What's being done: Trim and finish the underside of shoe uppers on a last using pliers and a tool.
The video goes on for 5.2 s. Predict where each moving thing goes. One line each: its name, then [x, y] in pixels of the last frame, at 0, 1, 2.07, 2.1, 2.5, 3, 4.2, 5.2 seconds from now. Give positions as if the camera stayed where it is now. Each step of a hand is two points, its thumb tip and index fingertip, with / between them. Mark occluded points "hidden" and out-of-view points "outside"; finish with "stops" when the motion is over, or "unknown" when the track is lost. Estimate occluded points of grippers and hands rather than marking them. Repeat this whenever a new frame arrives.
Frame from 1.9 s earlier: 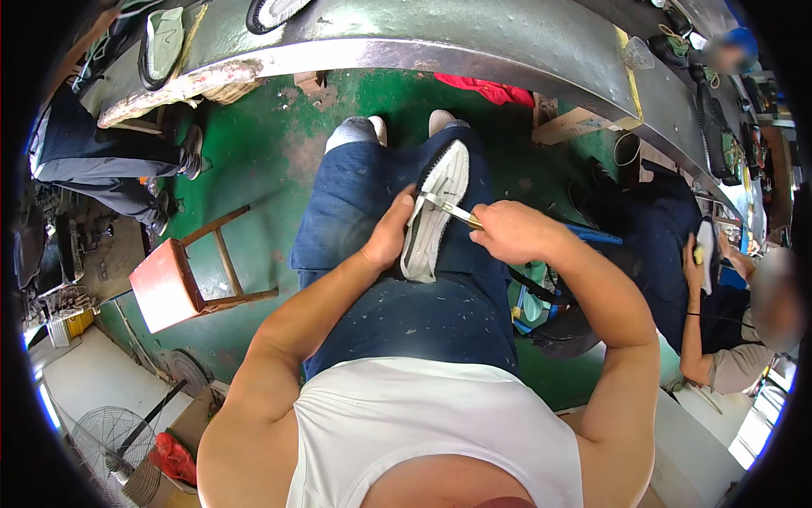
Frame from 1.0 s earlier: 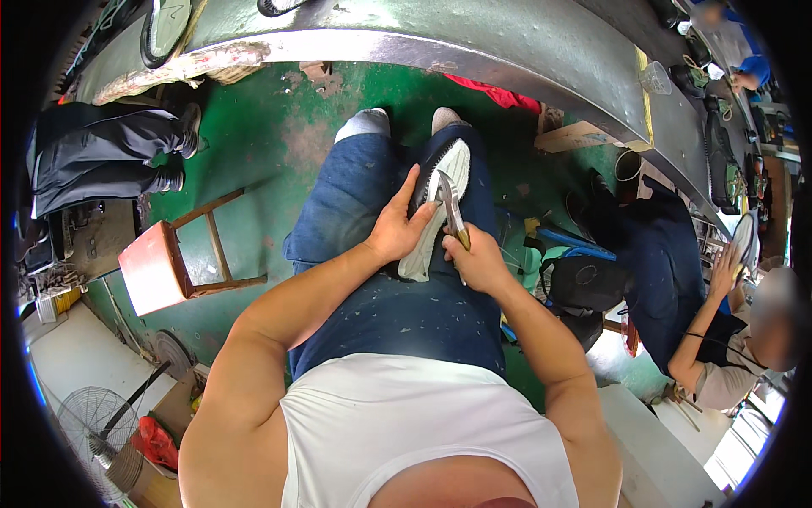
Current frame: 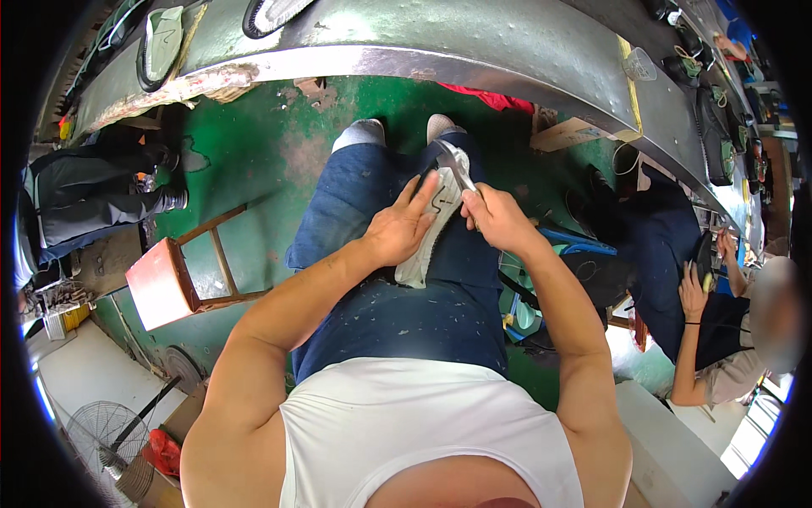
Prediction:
metal lasting pliers: [462, 177] [445, 266] [471, 228] [472, 226] [481, 226] [476, 225] [445, 225] [438, 214]
black shoe on green last: [433, 216] [434, 213] outside outside outside stops
black shoe on green last: [275, 14] [275, 14] [275, 14] [275, 14] [275, 14] [283, 6] [411, 203] [415, 202]
left hand: [430, 215]/[430, 176] [432, 219]/[419, 180] outside outside outside outside [404, 181]/[404, 141] [404, 170]/[408, 138]
right hand: [463, 194]/[469, 212] [457, 284]/[467, 274] [479, 242]/[466, 252] [479, 242]/[466, 252] [488, 239]/[469, 249] [482, 238]/[464, 248] [450, 248]/[430, 247] [434, 237]/[422, 232]

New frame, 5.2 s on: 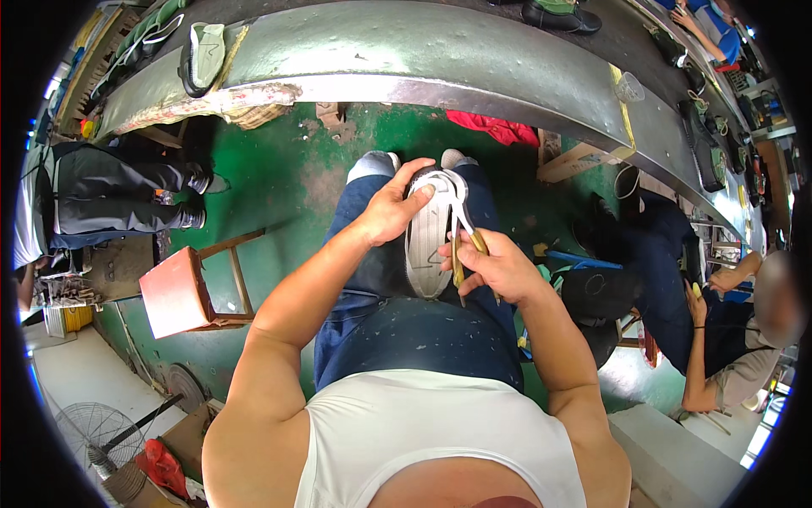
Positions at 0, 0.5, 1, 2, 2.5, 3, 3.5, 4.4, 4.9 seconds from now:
metal lasting pliers: [462, 226] [450, 214] [492, 285] [537, 209] [504, 199] [477, 263] [465, 260] [478, 220] [520, 261]
black shoe on green last: [431, 232] [423, 232] [445, 243] [468, 280] [451, 237] [456, 243] [451, 238] [453, 241] [457, 215]
left hand: [431, 189]/[434, 162] [418, 187]/[421, 165] [446, 248]/[439, 191] [461, 212]/[461, 205] [432, 222]/[428, 203] [439, 261]/[422, 215] [426, 218]/[425, 216] [434, 243]/[423, 225] [422, 243]/[426, 179]
right hand: [459, 246]/[447, 244] [460, 241]/[469, 239] [503, 314]/[486, 287] [508, 268]/[510, 224] [474, 216]/[478, 216] [486, 284]/[488, 262] [469, 284]/[475, 274] [482, 241]/[487, 246] [500, 283]/[501, 270]

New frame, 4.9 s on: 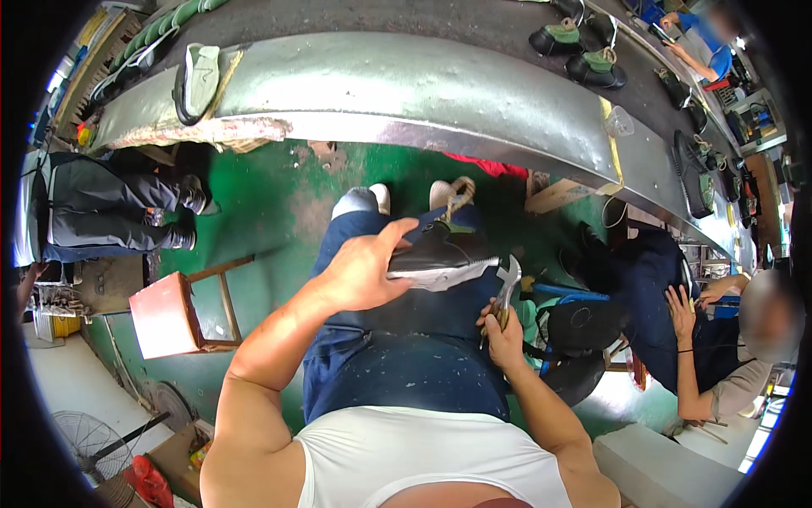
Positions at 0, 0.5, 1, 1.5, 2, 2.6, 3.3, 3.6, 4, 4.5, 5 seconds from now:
metal lasting pliers: [505, 295] [485, 288] [458, 277] [469, 266] [455, 261] [460, 278] [490, 263] [457, 284] [457, 282] [456, 279] [458, 306]
black shoe on green last: [441, 254] [434, 259] [438, 268] [445, 266] [431, 266] [436, 266] [433, 269] [435, 269] [436, 268] [432, 265] [439, 267]
left hand: [407, 283]/[411, 219] [429, 264]/[424, 229] [428, 255]/[417, 263] [437, 261]/[422, 271] [425, 233]/[438, 234] [446, 237]/[442, 235] [452, 244]/[440, 240] [453, 247]/[441, 244] [458, 244]/[443, 241] [443, 247]/[428, 241] [450, 266]/[434, 238]
right hand: [485, 317]/[486, 304] [482, 313]/[481, 305] [462, 297]/[463, 297] [481, 294]/[480, 293] [462, 279]/[472, 279] [455, 288]/[450, 302] [493, 283]/[502, 292] [481, 303]/[483, 288] [488, 302]/[487, 279] [470, 280]/[470, 267] [482, 312]/[483, 301]

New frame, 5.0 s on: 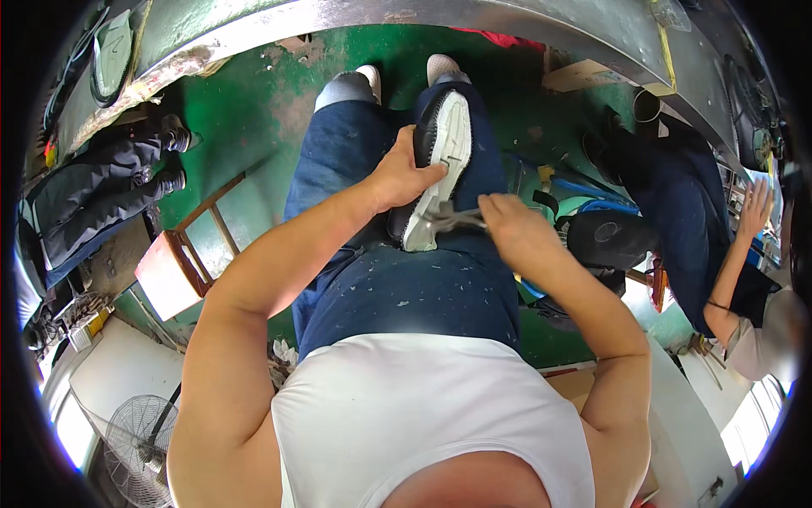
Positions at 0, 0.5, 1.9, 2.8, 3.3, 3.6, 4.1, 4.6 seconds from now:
black shoe on green last: [434, 170] [436, 171] [401, 43] [407, 87] [428, 153] [431, 146] outside hidden
left hand: [447, 169]/[426, 132] [425, 207]/[396, 150] [313, 37]/[426, 21] [355, 115]/[354, 75] [403, 127]/[421, 127] [405, 113]/[420, 109] [355, 143]/[354, 113] outside
right hand: [488, 228]/[490, 214] [486, 249]/[496, 247] [470, 222]/[486, 188] [445, 123]/[430, 76] [444, 133]/[415, 142] [449, 131]/[428, 130] [655, 6]/outside outside

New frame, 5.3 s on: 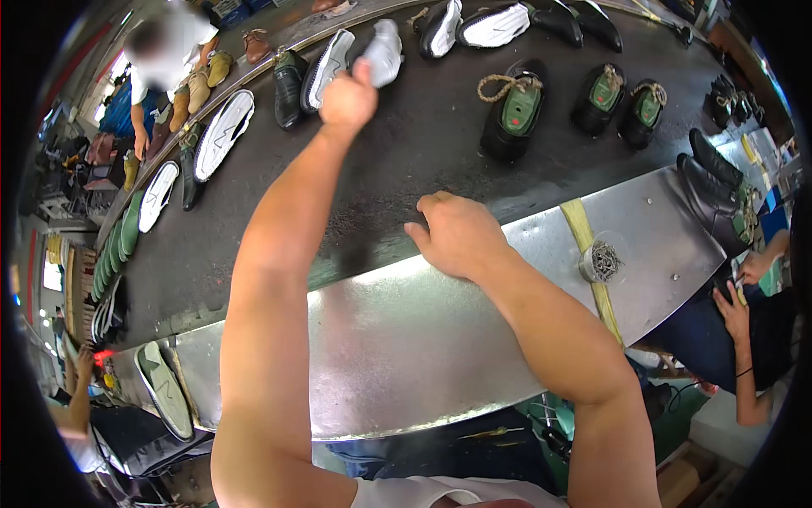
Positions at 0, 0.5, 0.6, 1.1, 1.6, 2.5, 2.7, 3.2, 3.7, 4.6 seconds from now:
metal lasting pliers: [492, 436] [492, 436] [492, 436] [492, 436] [492, 436] [503, 422] [469, 429] [466, 425] [468, 421] [456, 353]
black shoe on green last: [381, 55] [377, 63] [377, 64] [344, 132] [244, 408] outside outside outside outside [420, 490]
black shoe on green last: [327, 69] [332, 61] [337, 59] [316, 105] [195, 369] [229, 486] stops
left hand: [378, 69]/[354, 81] [364, 77]/[333, 87] [372, 87]/[333, 87] [308, 145]/[300, 153] [257, 432]/[216, 400] [395, 504]/[360, 471] [384, 499]/[371, 476] [382, 499]/[374, 478] [389, 496]/[382, 479] [414, 430]/[418, 406]
right hand: [417, 224]/[434, 219] [410, 232]/[427, 218] [413, 230]/[429, 218] [416, 218]/[425, 210] [405, 281]/[405, 269] outside/[477, 497] outside outside outside/[456, 498] [437, 451]/[432, 438]

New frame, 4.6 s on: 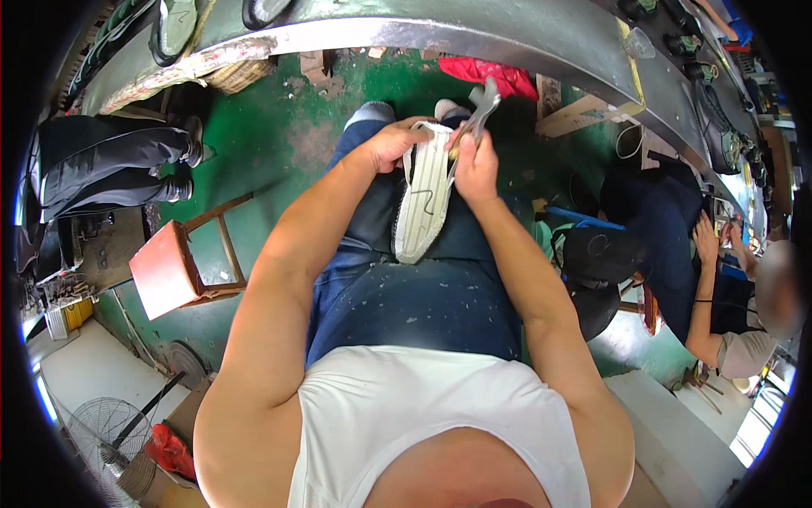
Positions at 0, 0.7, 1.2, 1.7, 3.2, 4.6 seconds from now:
metal lasting pliers: [477, 121] [489, 119] [498, 117] [479, 228] [499, 218] [494, 220]
black shoe on green last: [424, 190] [456, 202] [450, 199] [454, 201] [451, 195] [437, 193]
left hand: [433, 136]/[439, 126] [440, 145]/[441, 153] [450, 189]/[428, 187] [421, 233]/[433, 179] [444, 205]/[463, 180] [461, 168]/[443, 143]
right hand: [472, 136]/[466, 128] [487, 132]/[493, 131] [490, 141]/[501, 137] [491, 249]/[488, 220] [503, 239]/[508, 235] [496, 245]/[496, 235]

